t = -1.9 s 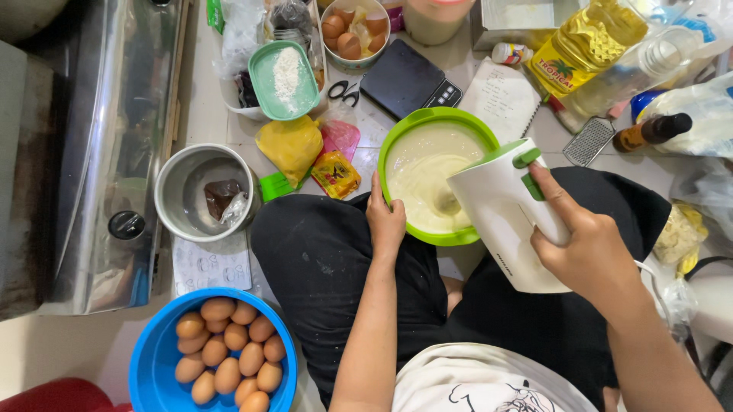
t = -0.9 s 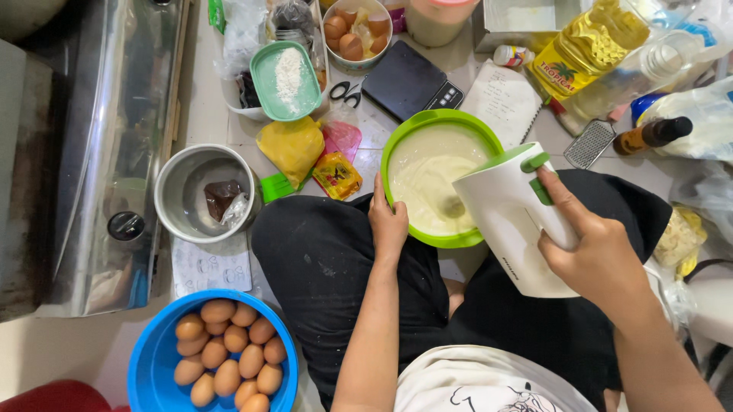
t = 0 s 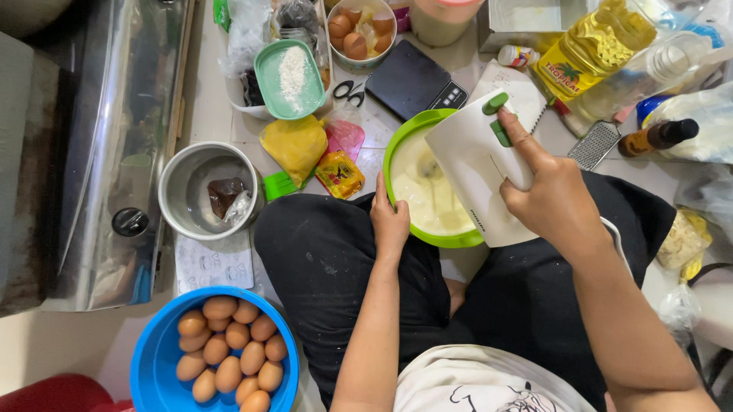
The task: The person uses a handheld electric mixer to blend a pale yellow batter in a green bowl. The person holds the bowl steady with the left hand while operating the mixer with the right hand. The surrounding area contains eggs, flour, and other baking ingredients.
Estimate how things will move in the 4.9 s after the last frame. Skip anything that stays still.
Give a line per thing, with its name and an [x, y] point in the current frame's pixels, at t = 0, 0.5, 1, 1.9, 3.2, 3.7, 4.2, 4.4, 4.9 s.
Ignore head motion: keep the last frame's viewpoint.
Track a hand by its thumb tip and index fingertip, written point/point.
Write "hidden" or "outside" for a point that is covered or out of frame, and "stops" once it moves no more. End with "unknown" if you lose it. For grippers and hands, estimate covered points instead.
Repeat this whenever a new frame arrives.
white and green electric hand mixer: [483, 168] [506, 203] [522, 217] [525, 221] [469, 166] [481, 160] [524, 218] [530, 224] [502, 184]
left hand: [396, 206]/[378, 172] [396, 207]/[379, 172] [396, 207]/[379, 172] [383, 196]/[371, 173] [400, 209]/[378, 180] stops
right hand: [515, 187]/[502, 109] [537, 225]/[528, 153] [554, 242]/[548, 168] [556, 244]/[548, 172] [494, 184]/[487, 108] [503, 176]/[500, 98] [557, 243]/[555, 169] [563, 247]/[564, 174] [530, 202]/[525, 129]

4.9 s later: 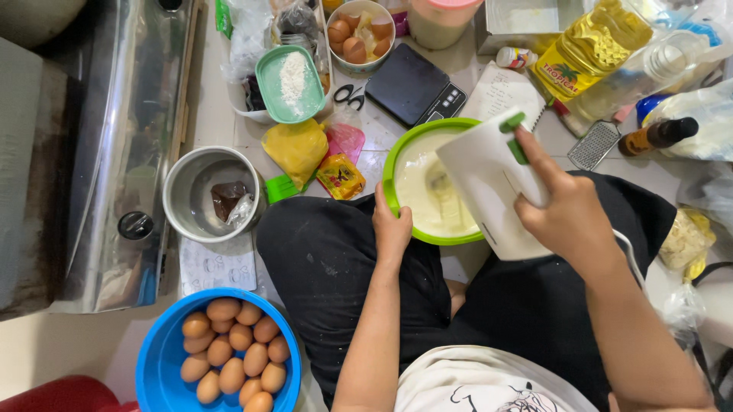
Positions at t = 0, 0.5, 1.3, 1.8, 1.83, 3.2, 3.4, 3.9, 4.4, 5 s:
white and green electric hand mixer: [498, 183] [474, 163] [493, 184] [485, 181] [488, 187] [522, 223] [520, 220] [477, 171] [474, 170] [479, 204]
right hand: [527, 201]/[520, 129] [507, 182]/[491, 104] [522, 204]/[513, 130] [515, 202]/[503, 129] [520, 208]/[509, 135] [556, 246]/[551, 176] [553, 241]/[547, 172] [509, 189]/[494, 112] [506, 190]/[491, 114] [511, 227]/[497, 158]

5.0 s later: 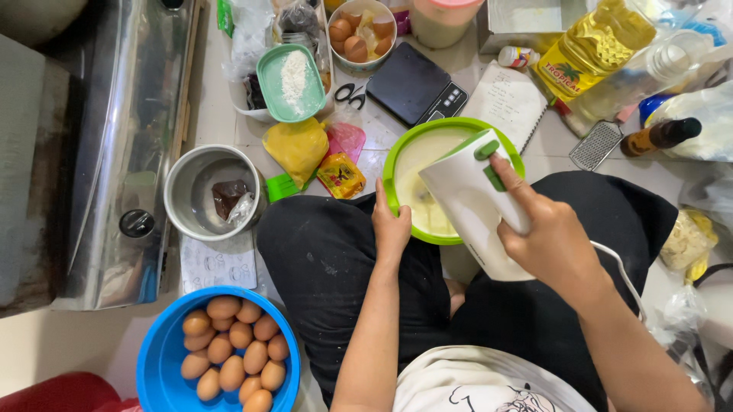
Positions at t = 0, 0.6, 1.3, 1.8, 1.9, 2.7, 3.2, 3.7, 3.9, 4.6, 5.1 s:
white and green electric hand mixer: [479, 204] [514, 233] [476, 175] [518, 218] [526, 227] [491, 184] [534, 229] [487, 184] [508, 216] [483, 180] [525, 239]
right hand: [510, 227]/[496, 158] [547, 257]/[535, 189] [506, 194]/[492, 115] [545, 237]/[529, 159] [555, 246]/[539, 169] [516, 201]/[505, 128] [565, 249]/[564, 175] [513, 203]/[506, 125] [539, 236]/[532, 162] [512, 199]/[502, 120] [559, 264]/[553, 193]

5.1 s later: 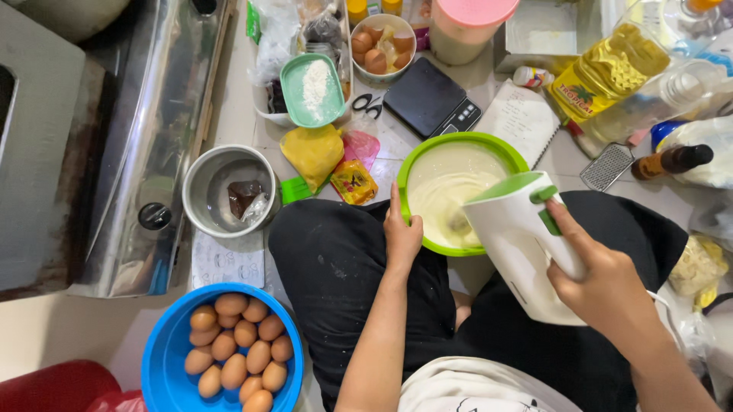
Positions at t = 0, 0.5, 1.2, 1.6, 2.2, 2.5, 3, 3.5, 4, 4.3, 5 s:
white and green electric hand mixer: [527, 246] [482, 215] [535, 249] [483, 196] [516, 256] [483, 206] [531, 242] [475, 179] [477, 166] stops
right hand: [558, 272]/[555, 202] [506, 235]/[499, 176] [559, 278]/[560, 212] [508, 217]/[504, 157] [539, 287]/[544, 220] [507, 230]/[508, 166] [557, 270]/[563, 201] [501, 198]/[492, 129] [501, 183]/[489, 109] [508, 181]/[498, 107] [501, 188]/[493, 115]

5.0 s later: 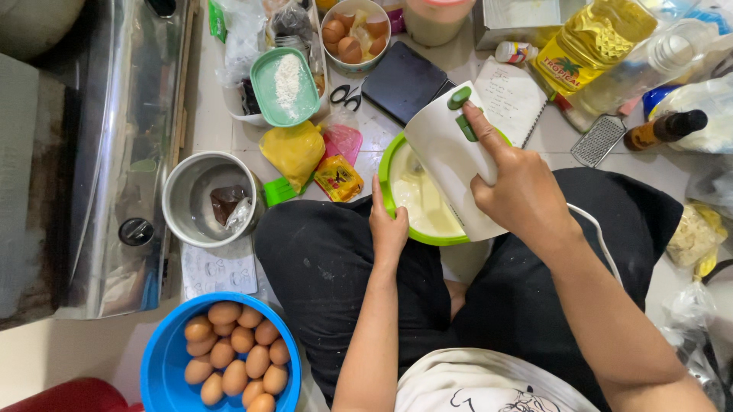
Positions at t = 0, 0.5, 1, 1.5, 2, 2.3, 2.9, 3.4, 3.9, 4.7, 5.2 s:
white and green electric hand mixer: [457, 160] [488, 205] [523, 229] [494, 192] [484, 204] [514, 233] [477, 178] [513, 217] [466, 174] [475, 211] [498, 226]
right hand: [481, 179]/[466, 103] [524, 227]/[506, 154] [557, 253]/[546, 180] [525, 209]/[513, 134] [513, 226]/[500, 157] [547, 252]/[536, 180] [509, 199]/[494, 121] [547, 240]/[535, 165] [491, 192]/[479, 118] [508, 232]/[490, 163] [530, 251]/[517, 180]

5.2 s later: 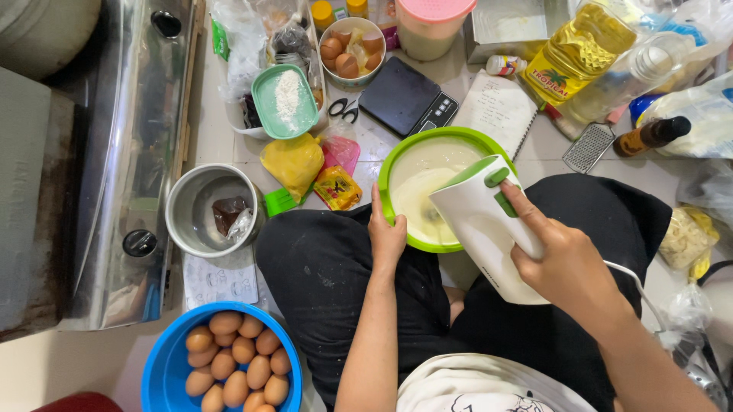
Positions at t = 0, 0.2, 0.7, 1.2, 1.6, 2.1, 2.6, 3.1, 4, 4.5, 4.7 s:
white and green electric hand mixer: [490, 229] [502, 235] [516, 233] [472, 182] [463, 179] [494, 222] [503, 224] [471, 181] [492, 228] [493, 184] [464, 179]
right hand: [523, 253]/[507, 185] [536, 260]/[521, 191] [548, 259]/[538, 186] [503, 199]/[486, 128] [493, 198]/[475, 125] [528, 245]/[512, 174] [533, 248]/[523, 174] [500, 200]/[486, 124] [526, 253]/[510, 183] [522, 202]/[514, 128] [485, 199]/[480, 128]

